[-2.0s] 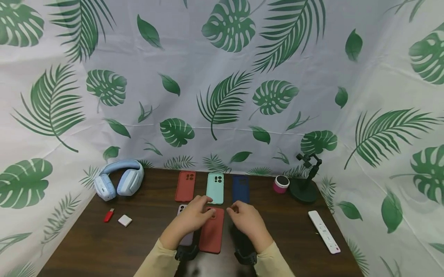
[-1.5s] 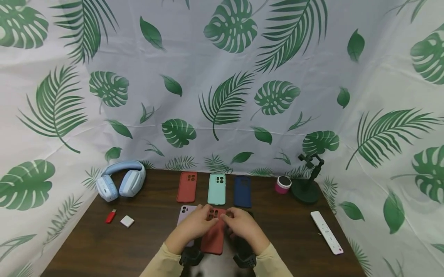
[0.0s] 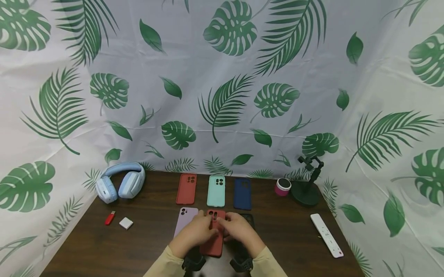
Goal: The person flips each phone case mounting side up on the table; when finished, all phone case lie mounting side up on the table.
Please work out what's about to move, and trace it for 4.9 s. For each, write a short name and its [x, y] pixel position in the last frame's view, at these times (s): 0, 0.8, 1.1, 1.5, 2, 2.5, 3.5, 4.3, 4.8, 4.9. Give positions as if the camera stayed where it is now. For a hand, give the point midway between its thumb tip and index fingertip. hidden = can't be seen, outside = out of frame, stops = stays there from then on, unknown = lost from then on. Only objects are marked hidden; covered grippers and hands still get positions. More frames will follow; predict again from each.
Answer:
left hand: [217, 225] [218, 224] [218, 223] [220, 221] [220, 222] [218, 221] [217, 220] [212, 217] [210, 221] [210, 223]

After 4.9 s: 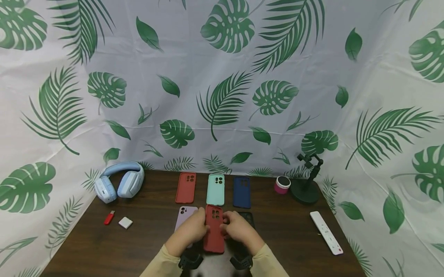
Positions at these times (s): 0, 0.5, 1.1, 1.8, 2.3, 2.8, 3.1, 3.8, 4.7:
left hand: [209, 221] [212, 227] [215, 227] [215, 212] [196, 212] [181, 216] [182, 217] stops
right hand: [223, 222] [225, 220] [225, 219] [221, 211] [211, 214] [200, 213] [197, 214] [196, 217] [195, 218]

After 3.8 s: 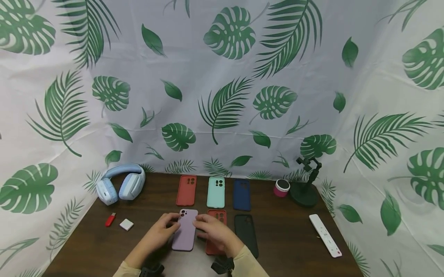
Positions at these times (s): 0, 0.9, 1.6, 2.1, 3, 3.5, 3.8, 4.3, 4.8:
left hand: [183, 220] [184, 222] [185, 221] [186, 222] [181, 221] [180, 222] [177, 224] [174, 225] [171, 236]
right hand: [197, 219] [196, 220] [194, 216] [190, 219] [185, 230] [184, 231] [185, 231] [188, 229] [188, 228]

